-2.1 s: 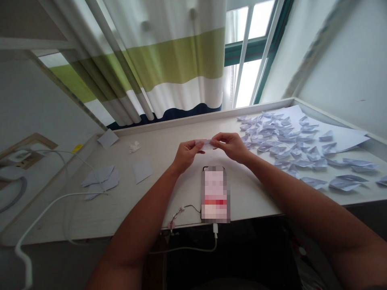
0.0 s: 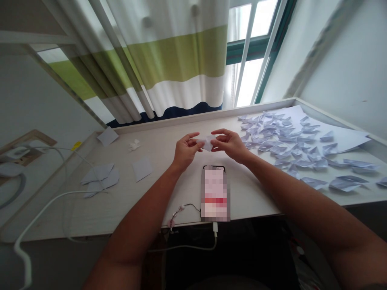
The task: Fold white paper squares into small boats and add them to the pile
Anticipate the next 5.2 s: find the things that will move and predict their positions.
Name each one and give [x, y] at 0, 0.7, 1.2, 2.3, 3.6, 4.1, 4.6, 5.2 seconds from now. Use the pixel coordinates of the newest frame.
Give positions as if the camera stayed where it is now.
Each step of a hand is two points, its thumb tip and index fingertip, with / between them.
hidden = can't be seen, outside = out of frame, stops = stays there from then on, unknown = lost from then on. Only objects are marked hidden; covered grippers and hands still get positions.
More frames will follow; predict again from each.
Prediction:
small folded white paper: [207, 144] [208, 145] [209, 148] [207, 143] [208, 136] [208, 137] [208, 137] [206, 140]
left hand: [208, 142]/[201, 134] [207, 145]/[205, 140] [212, 148]/[206, 143] [209, 139]/[206, 137] [206, 138]/[201, 143] [209, 141]/[203, 138] [208, 143]/[203, 138] [212, 143]/[205, 141]
right hand: [210, 142]/[210, 136] [211, 142]/[210, 141] [211, 144]/[212, 146] [208, 140]/[209, 141] [212, 137]/[211, 136] [211, 137]/[215, 136] [209, 139]/[211, 135] [207, 144]/[208, 139]

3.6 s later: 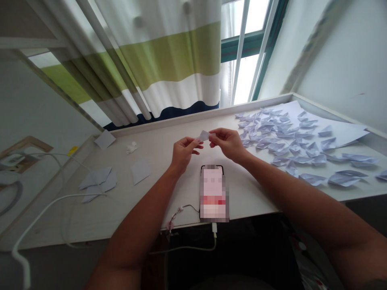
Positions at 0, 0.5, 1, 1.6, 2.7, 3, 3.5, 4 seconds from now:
left hand: [202, 138]/[197, 143] [205, 141]/[199, 138] [205, 142]/[199, 138] [208, 143]/[201, 141] [209, 142]/[205, 143] [204, 138]/[200, 140] [199, 135]/[197, 137] [202, 137]/[200, 139]
right hand: [207, 137]/[208, 135] [208, 136]/[211, 135] [205, 139]/[207, 135] [203, 144]/[205, 138] [205, 137]/[209, 137] [205, 139]/[203, 137] [205, 140]/[206, 138] [203, 143]/[206, 141]

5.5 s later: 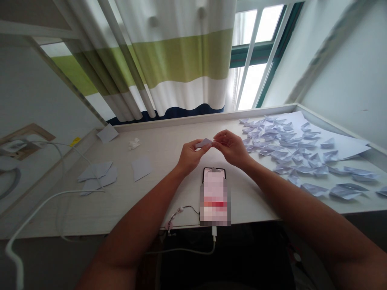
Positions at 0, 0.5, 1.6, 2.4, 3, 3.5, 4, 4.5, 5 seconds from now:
small folded white paper: [204, 143] [202, 141] [206, 136] [207, 136] [208, 139] [210, 136] [208, 138] [211, 136] [212, 137]
left hand: [214, 145]/[212, 144] [210, 142]/[205, 140] [206, 139]/[199, 136] [205, 138]/[200, 136] [209, 140]/[203, 142] [208, 140]/[203, 140] [206, 140]/[198, 138] [207, 142]/[207, 140] [207, 141]/[208, 144]
right hand: [209, 144]/[215, 142] [209, 144]/[212, 144] [212, 140]/[213, 141] [212, 140]/[213, 141] [213, 139]/[215, 140] [216, 137]/[216, 138] [213, 140]/[214, 143] [216, 136]/[218, 139] [216, 135]/[216, 134]

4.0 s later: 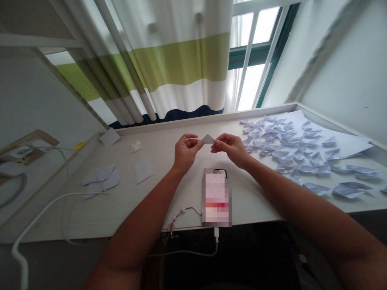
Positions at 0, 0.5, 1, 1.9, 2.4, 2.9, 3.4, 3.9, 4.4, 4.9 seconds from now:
small folded white paper: [208, 139] [211, 137] [212, 138] [214, 142] [214, 141] [212, 144] [210, 147] [206, 145] [210, 142] [214, 149]
left hand: [206, 142]/[199, 139] [208, 143]/[207, 142] [208, 143]/[208, 146] [215, 149]/[213, 146] [215, 147]/[210, 143] [212, 150]/[211, 148] [209, 145]/[205, 145] [205, 141]/[203, 143] [216, 148]/[206, 141] [217, 146]/[214, 150]
right hand: [213, 141]/[214, 144] [216, 137]/[218, 140] [216, 136]/[216, 136] [210, 146]/[211, 139] [209, 146]/[210, 135] [212, 148]/[208, 143] [209, 144]/[213, 142] [207, 144]/[203, 145] [208, 144]/[209, 138] [211, 141]/[213, 149]

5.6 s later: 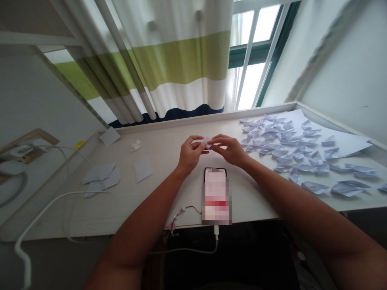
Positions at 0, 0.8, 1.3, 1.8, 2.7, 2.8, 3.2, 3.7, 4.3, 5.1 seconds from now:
right hand: [208, 147]/[206, 145] [210, 143]/[209, 145] [210, 142]/[211, 139] [209, 143]/[210, 142] [210, 143]/[210, 143] [209, 144]/[210, 143] [211, 141]/[210, 143] [211, 141]/[211, 144] [211, 144]/[209, 143] [210, 145]/[210, 148]

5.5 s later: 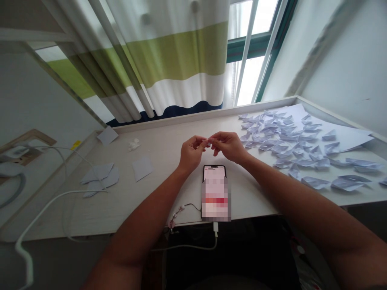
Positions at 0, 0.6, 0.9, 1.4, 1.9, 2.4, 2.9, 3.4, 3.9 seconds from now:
right hand: [206, 140]/[208, 143] [208, 142]/[207, 139] [207, 143]/[204, 139] [210, 143]/[206, 145] [205, 143]/[208, 141] [206, 142]/[209, 147] [207, 137]/[210, 143] [210, 134]/[214, 138] [211, 137]/[215, 137]

